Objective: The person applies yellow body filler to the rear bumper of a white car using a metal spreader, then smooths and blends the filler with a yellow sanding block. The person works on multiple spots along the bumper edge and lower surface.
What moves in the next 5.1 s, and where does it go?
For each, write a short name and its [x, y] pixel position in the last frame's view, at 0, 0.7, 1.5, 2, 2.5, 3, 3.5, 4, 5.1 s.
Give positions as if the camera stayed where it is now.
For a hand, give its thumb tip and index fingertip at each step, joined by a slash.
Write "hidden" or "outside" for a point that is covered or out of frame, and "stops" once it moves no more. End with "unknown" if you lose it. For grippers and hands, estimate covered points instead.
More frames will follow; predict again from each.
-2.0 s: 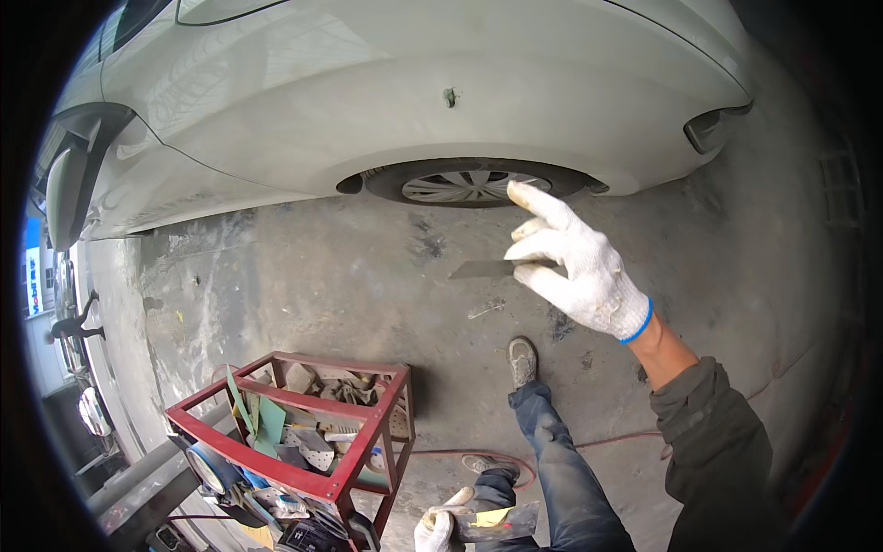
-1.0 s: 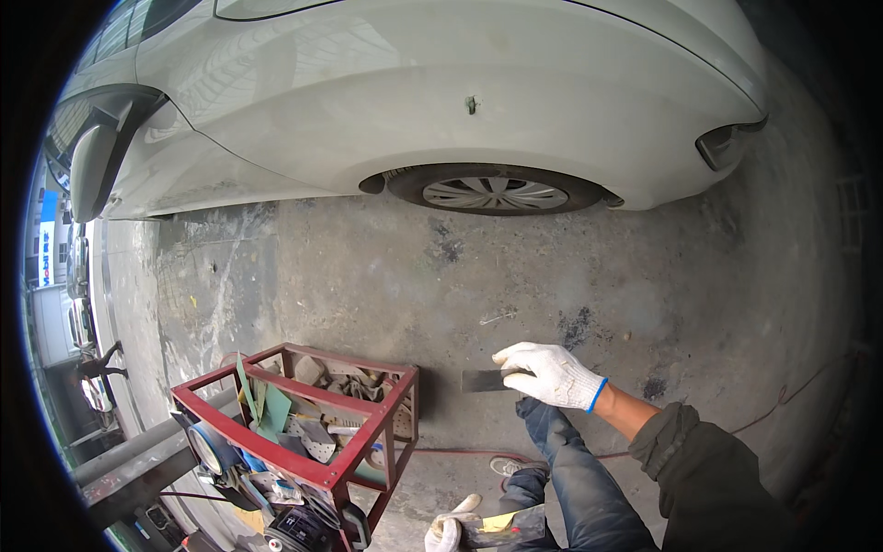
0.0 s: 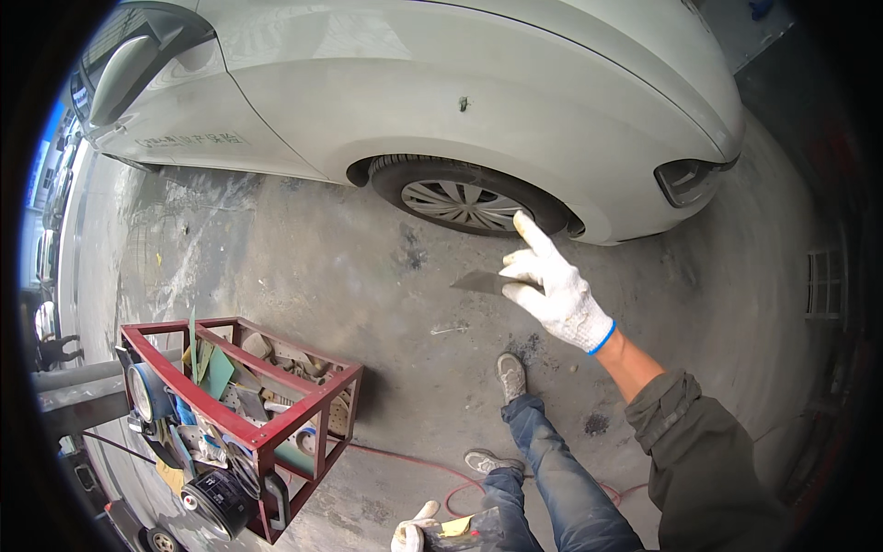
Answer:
bare metal spreader: [483, 283] [422, 183] [463, 506] outside outside outside outside outside hidden
metal spreader with yellow filler: [462, 530] [507, 486] [498, 515] outside outside outside outside outside hidden
left hand: [411, 523]/[431, 522] [450, 477]/[469, 480] [464, 524]/[485, 513] outside outside outside unknown
right hand: [510, 291]/[508, 273] [453, 193]/[446, 176] [547, 431]/[544, 420] outside outside outside outside outside unknown

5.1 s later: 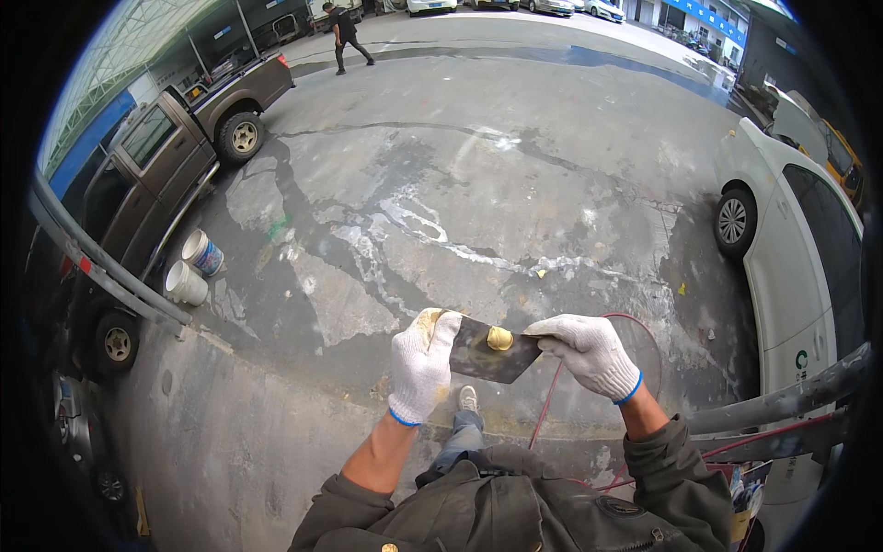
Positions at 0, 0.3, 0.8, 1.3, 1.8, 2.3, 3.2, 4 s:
bare metal spreader: [535, 337] [535, 201] [513, 122] [553, 70] [567, 64] [577, 50] [593, 35] [578, 39]
metal spreader with yellow filler: [491, 351] [488, 213] [493, 127] [544, 82] [557, 60] [567, 50] [580, 37] [573, 32]
left hand: [449, 312]/[456, 320] [467, 187]/[475, 202] [481, 118]/[484, 126] [529, 73]/[531, 79] [548, 54]/[551, 59] [561, 45]/[562, 48] [574, 32]/[576, 36] [564, 28]/[565, 31]
right hand: [541, 348]/[533, 331] [526, 240]/[510, 211] [524, 138]/[513, 121] [559, 75]/[554, 67] [566, 73]/[560, 64] [575, 59]/[570, 50] [592, 41]/[588, 35] [580, 44]/[575, 38]

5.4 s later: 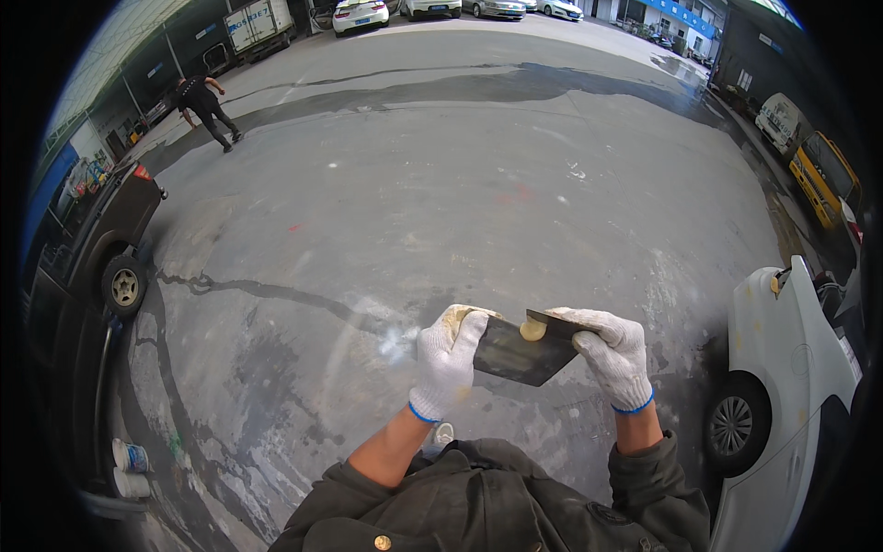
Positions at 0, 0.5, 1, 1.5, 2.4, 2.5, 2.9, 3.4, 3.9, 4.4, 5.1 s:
bare metal spreader: [557, 328] [541, 347] [545, 322] [555, 333] [528, 327] [535, 318] [543, 328] [553, 311] [514, 336] [540, 310] [541, 332]
metal spreader with yellow filler: [521, 352] [494, 319] [482, 311] [515, 352] [494, 308] [497, 314] [495, 307] [503, 327] [500, 308] [495, 313] [489, 343]
left hand: [478, 310]/[491, 313] [447, 296]/[467, 296] [447, 292]/[468, 292] [484, 312]/[494, 315] [456, 292]/[468, 290] [456, 293]/[468, 292] [455, 291]/[465, 291] [458, 292]/[472, 295] [460, 292]/[469, 292] [462, 295]/[469, 289] [448, 307]/[459, 307]
right hand: [570, 339]/[556, 317] [520, 383]/[507, 358] [510, 371]/[505, 340] [565, 345]/[558, 327] [527, 369]/[508, 351] [534, 360]/[517, 339] [548, 360]/[537, 342] [570, 321]/[563, 300] [524, 367]/[515, 343] [526, 364]/[513, 340] [564, 332]/[554, 319]

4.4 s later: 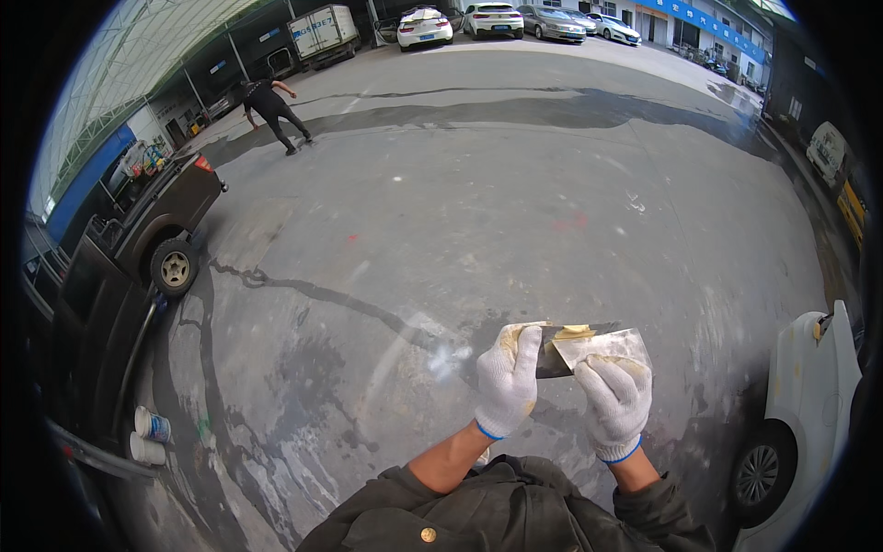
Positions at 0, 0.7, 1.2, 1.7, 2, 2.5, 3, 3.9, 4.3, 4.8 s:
bare metal spreader: [600, 349] [598, 369] [596, 375] [614, 362] [604, 346] [574, 362] [602, 340] [729, 308] [728, 267] [739, 220]
metal spreader with yellow filler: [559, 348] [550, 376] [570, 355] [577, 382] [562, 366] [559, 334] [566, 347] [705, 282] [712, 230] [724, 211]
left hand: [531, 329]/[537, 323] [517, 338]/[526, 339] [556, 358]/[559, 342] [547, 348]/[550, 346] [533, 337]/[540, 338] [523, 319]/[530, 318] [545, 307]/[556, 312] [690, 261]/[691, 265] [702, 220]/[701, 226] [720, 191]/[719, 198]
right hand: [580, 398]/[573, 375] [619, 371]/[612, 358] [619, 345]/[609, 332] [624, 372]/[614, 355] [602, 376]/[595, 361] [557, 398]/[543, 377] [613, 356]/[605, 338] [723, 337]/[724, 317] [728, 286]/[730, 269] [747, 218]/[744, 214]

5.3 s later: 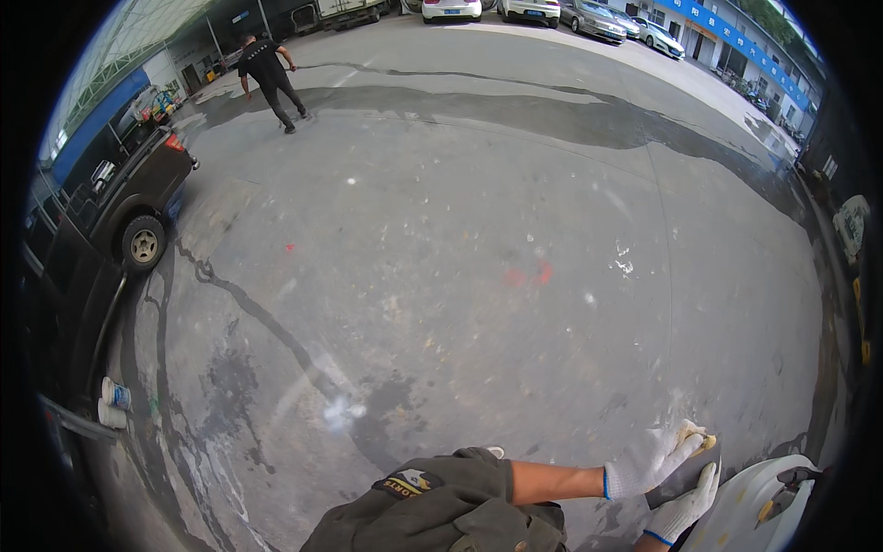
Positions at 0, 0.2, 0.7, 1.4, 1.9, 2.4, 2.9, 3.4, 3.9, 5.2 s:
bare metal spreader: [686, 475] [692, 475] [737, 497] [712, 495] [693, 497] [728, 502] [719, 507] [692, 513] [724, 510] [659, 487]
metal spreader with yellow filler: [698, 444] [707, 452] [694, 495] [711, 472] [708, 470] [690, 486] [696, 482] [702, 480] [688, 505] [683, 430]
left hand: [695, 440]/[699, 432] [703, 458]/[706, 446] [705, 457]/[695, 455] [713, 443]/[712, 444] [708, 440]/[707, 441] [699, 450]/[697, 451] [709, 452]/[706, 454] [703, 447]/[702, 449] [701, 467]/[698, 469] [677, 403]/[675, 399]
right hand: [716, 468]/[712, 454] [719, 466]/[711, 450] [745, 503]/[749, 480] [685, 521]/[708, 502] [662, 514]/[683, 496] [702, 525]/[724, 512] [688, 524]/[708, 508] [664, 530]/[687, 514] [708, 532]/[723, 520] [662, 483]/[667, 475]

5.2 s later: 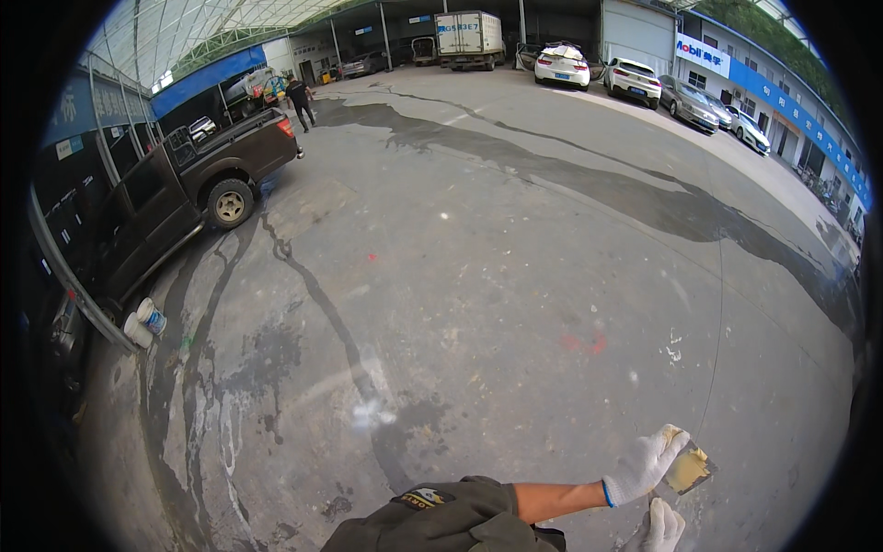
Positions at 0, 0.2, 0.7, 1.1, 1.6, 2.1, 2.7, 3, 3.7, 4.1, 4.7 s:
bare metal spreader: [654, 513] [715, 512] [687, 504] [674, 508] [695, 513] [703, 510] [717, 532] outside hidden hidden hidden
metal spreader with yellow filler: [686, 468] [677, 505] [695, 485] [694, 486] [685, 484] [674, 492] [708, 511] outside hidden hidden hidden
left hand: [685, 439]/[684, 440] [691, 469]/[686, 470] [691, 462]/[684, 469] [692, 459]/[688, 461] [690, 459]/[687, 458] [681, 439]/[681, 448] [723, 479]/[719, 487] [735, 536]/[728, 541] unknown
right hand: [657, 512]/[664, 500] [713, 524]/[721, 507] [671, 513]/[678, 503] [663, 515]/[673, 501] [687, 531]/[699, 518] [698, 529]/[711, 515] [680, 544]/[708, 525] outside unknown

